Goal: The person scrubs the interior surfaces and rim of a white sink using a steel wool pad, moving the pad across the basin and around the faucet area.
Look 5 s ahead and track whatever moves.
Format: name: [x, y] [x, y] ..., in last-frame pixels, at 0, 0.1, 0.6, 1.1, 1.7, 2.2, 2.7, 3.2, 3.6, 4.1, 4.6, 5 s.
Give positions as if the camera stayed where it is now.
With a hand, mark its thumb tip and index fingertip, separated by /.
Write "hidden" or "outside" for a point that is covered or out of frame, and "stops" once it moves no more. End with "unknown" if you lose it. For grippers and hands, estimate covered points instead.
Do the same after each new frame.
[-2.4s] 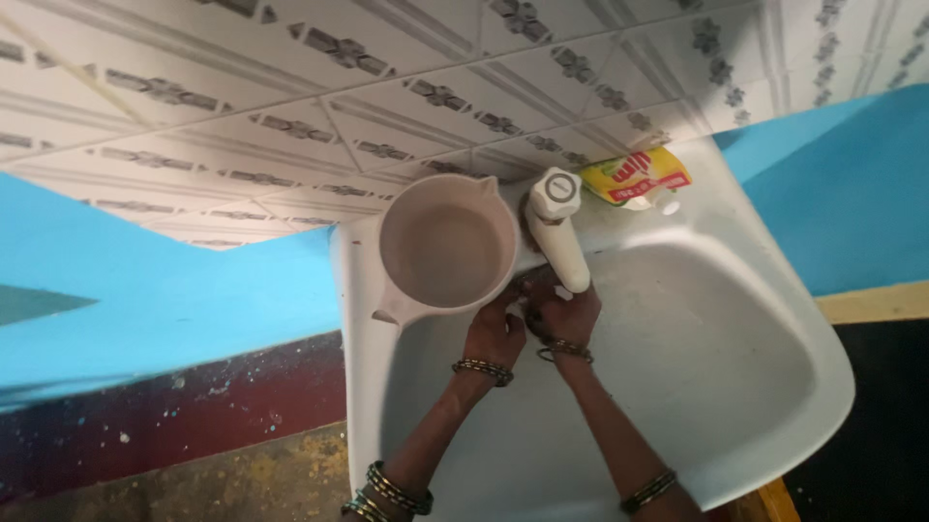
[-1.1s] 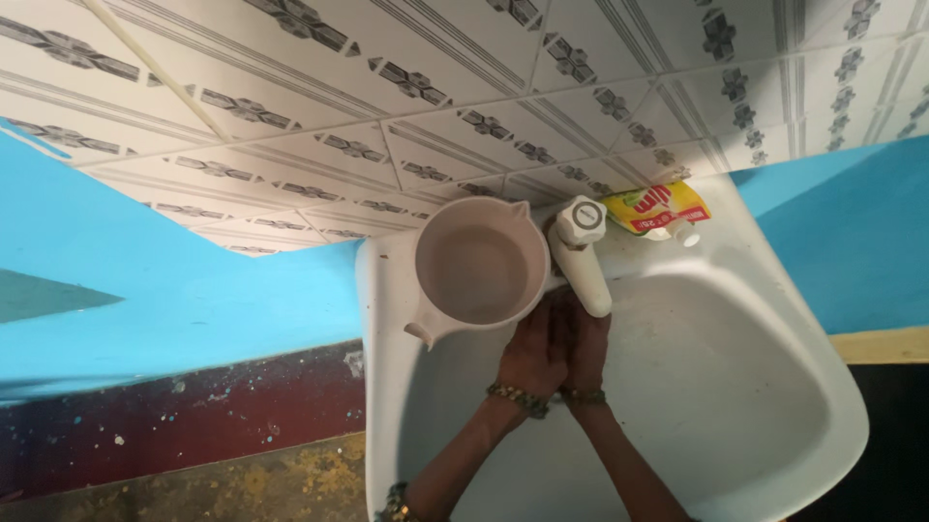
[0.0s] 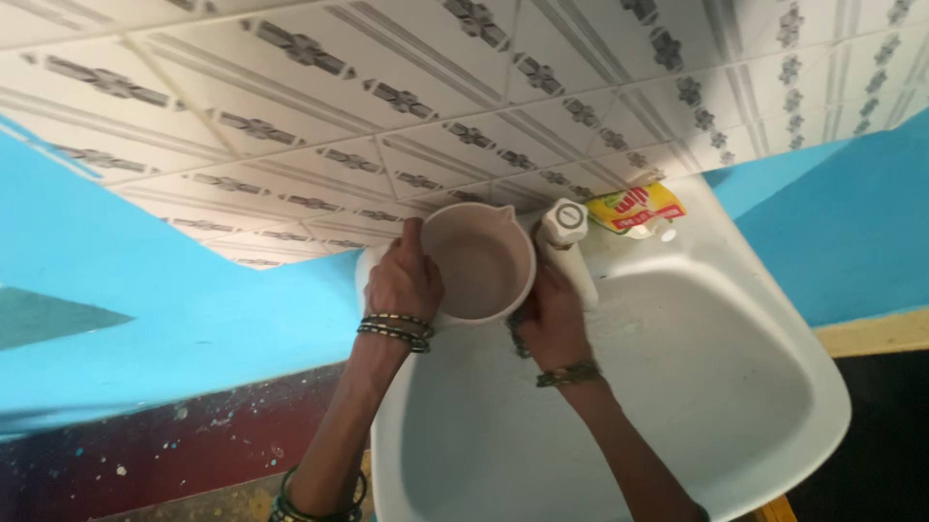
pale pink plastic mug: [476, 262] [474, 262] [531, 384] [642, 341] [630, 337] [619, 318] stops
gray steel wool pad: [521, 328] [530, 323] [546, 360] [562, 396] [545, 345] [484, 243] [497, 217] [494, 223] [489, 240] [487, 245] [501, 257] [492, 261]
left hand: [429, 262]/[418, 224] [417, 258]/[416, 226] [473, 376]/[464, 331] [592, 346]/[586, 314] [534, 366]/[532, 324] [483, 261]/[469, 224] [486, 260]/[494, 225] [482, 263]/[488, 230] [484, 280]/[493, 247] [482, 285]/[489, 251] [493, 301]/[503, 263] [485, 299]/[497, 261]
right hand: [530, 305]/[526, 265] [541, 290]/[530, 263] [581, 395]/[588, 372] [681, 343]/[694, 331] [663, 337]/[668, 287] [498, 290]/[503, 252] [503, 247]/[514, 221] [498, 260]/[506, 232] [503, 277]/[508, 250] [503, 286]/[506, 265] [517, 300]/[521, 278] [511, 298]/[515, 282]

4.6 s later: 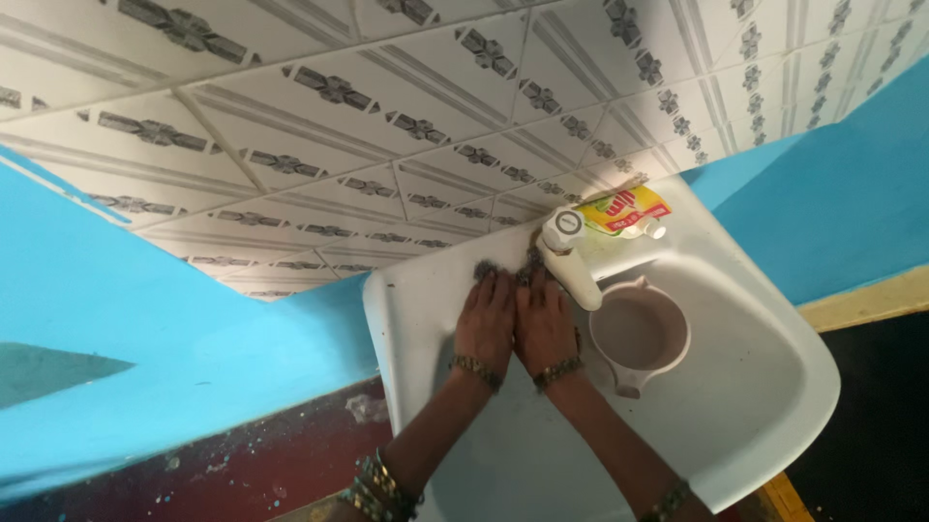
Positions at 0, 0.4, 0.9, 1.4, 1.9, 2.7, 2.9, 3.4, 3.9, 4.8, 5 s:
gray steel wool pad: [505, 274] [497, 279] [479, 276] [480, 264] [491, 260] [480, 284] [480, 273] [471, 261] stops
left hand: [500, 318]/[506, 280] [492, 317]/[501, 278] [472, 314]/[479, 279] [473, 304]/[482, 267] [511, 286]/[521, 253] [512, 307]/[517, 277] [511, 294]/[518, 264] [502, 278]/[507, 250] [502, 277]/[506, 243] [482, 288]/[497, 265] [487, 293]/[502, 263]
right hand: [523, 314]/[525, 292] [517, 313]/[520, 297] [490, 309]/[494, 299] [497, 306]/[492, 290] [519, 322]/[510, 280] [520, 324]/[519, 296] [515, 317]/[516, 288] [514, 313]/[516, 274] [515, 302]/[512, 274] [524, 316]/[509, 274] [521, 306]/[509, 262]

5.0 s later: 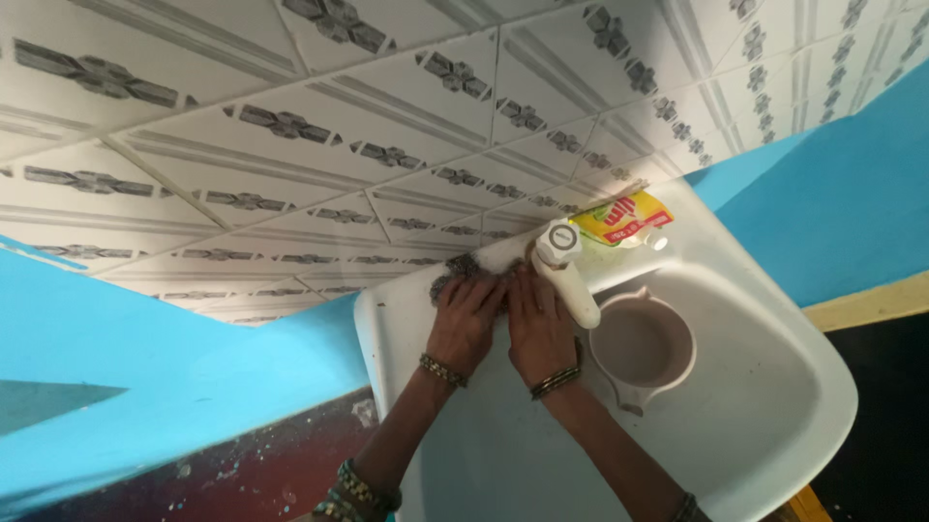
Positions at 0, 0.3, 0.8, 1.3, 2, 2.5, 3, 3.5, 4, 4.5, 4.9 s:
gray steel wool pad: [464, 278] [458, 274] [460, 276] [464, 288] [476, 300] [467, 288] [464, 290] [465, 300] [533, 294] [531, 286] [533, 281]
left hand: [488, 309]/[503, 279] [493, 293]/[503, 257] [493, 298]/[502, 267] [504, 315]/[514, 284] [517, 330]/[533, 295] [505, 318]/[518, 285] [505, 313]/[514, 280] [499, 331]/[519, 309] [541, 318]/[537, 277] [534, 291]/[534, 271] [532, 282]/[526, 270]
right hand: [523, 322]/[511, 278] [504, 296]/[505, 257] [508, 296]/[507, 265] [516, 330]/[518, 300] [535, 351]/[533, 304] [517, 335]/[522, 290] [519, 332]/[519, 289] [524, 327]/[531, 284] [566, 271]/[570, 268] [571, 281]/[572, 272] [571, 272]/[579, 266]

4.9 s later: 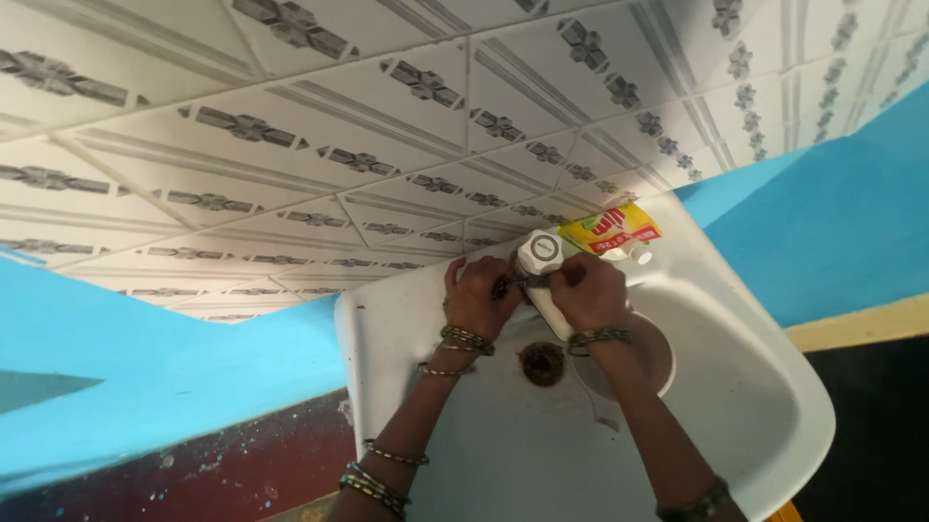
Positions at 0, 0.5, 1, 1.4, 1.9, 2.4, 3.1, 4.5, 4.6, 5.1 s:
gray steel wool pad: [518, 284] [517, 283] [519, 281] [518, 280] [520, 281] [520, 274] [535, 301] [515, 290] [513, 305] [544, 305]
left hand: [517, 286]/[512, 274] [518, 289]/[513, 276] [518, 293]/[516, 284] [514, 295]/[512, 276] [514, 293]/[512, 278] [506, 283]/[505, 265] [519, 322]/[524, 301] [533, 236]/[538, 230] [540, 247]/[548, 236] [545, 238]/[551, 235]
right hand: [557, 276]/[566, 269] [559, 270]/[561, 264] [562, 259]/[561, 256] [556, 261]/[555, 256] [555, 264]/[554, 258] [560, 266]/[560, 263] [560, 295]/[555, 285] [527, 285]/[530, 278] [518, 297]/[519, 289] [556, 262]/[565, 257]

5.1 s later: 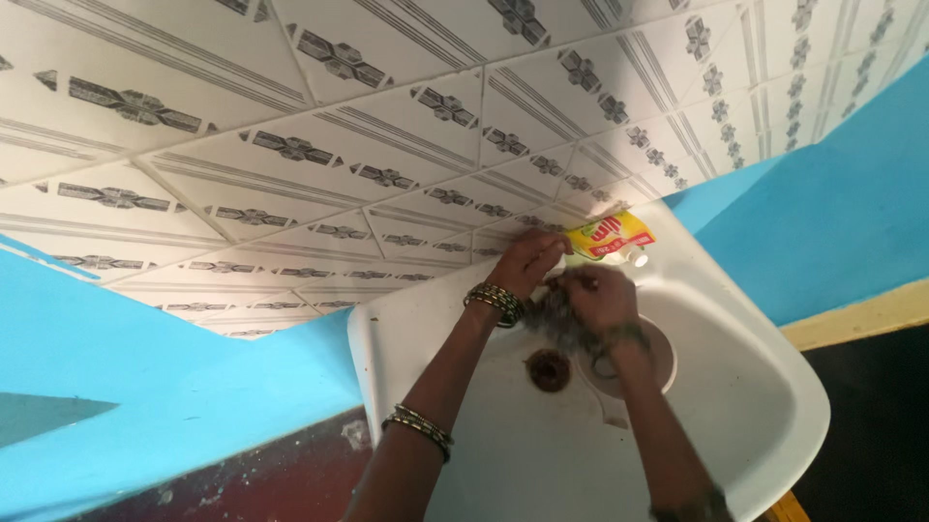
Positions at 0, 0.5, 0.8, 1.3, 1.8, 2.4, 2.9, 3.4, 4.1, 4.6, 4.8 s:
gray steel wool pad: [557, 319] [540, 337] [542, 356] [555, 342] [541, 345] [588, 355] [599, 360] [551, 351] [561, 331] stops
left hand: [559, 252]/[564, 250] [551, 245]/[556, 247] [579, 271]/[575, 251] [567, 259]/[559, 234] [568, 253]/[556, 240] [569, 249]/[557, 242] stops
right hand: [568, 277]/[577, 273] [547, 286]/[542, 279] [551, 344]/[545, 319] [583, 285]/[594, 275] [542, 311]/[556, 291] [543, 303]/[556, 295] [547, 321]/[558, 288] [553, 297]/[549, 290] [569, 284]/[569, 277] [563, 286]/[571, 283] [561, 283]/[566, 277]

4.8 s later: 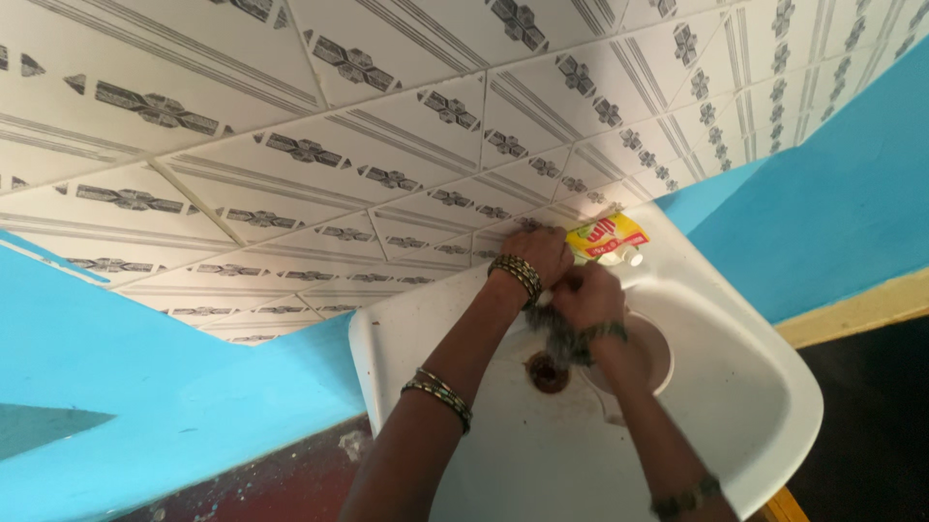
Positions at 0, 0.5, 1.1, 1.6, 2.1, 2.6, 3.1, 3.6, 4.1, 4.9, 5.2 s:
gray steel wool pad: [555, 331] [557, 324] [561, 324] [558, 334] [552, 344] [570, 336] [549, 344] [541, 345] [476, 283] [500, 292] [504, 290]
left hand: [567, 248]/[556, 246] [568, 249]/[557, 247] [568, 248]/[557, 246] [566, 248]/[555, 246] [564, 247]/[554, 245] [564, 248]/[554, 246] [557, 243]/[547, 242] [553, 257]/[546, 240] [474, 294]/[473, 272] [500, 328]/[499, 294] [509, 313]/[503, 279]
right hand: [557, 282]/[562, 276] [562, 276]/[573, 281] [559, 281]/[565, 275] [563, 286]/[568, 284] [561, 292]/[558, 286] [565, 280]/[567, 278] [553, 290]/[552, 281] [552, 335]/[539, 314] [473, 294]/[482, 278] [465, 338]/[490, 299] [457, 330]/[475, 295]

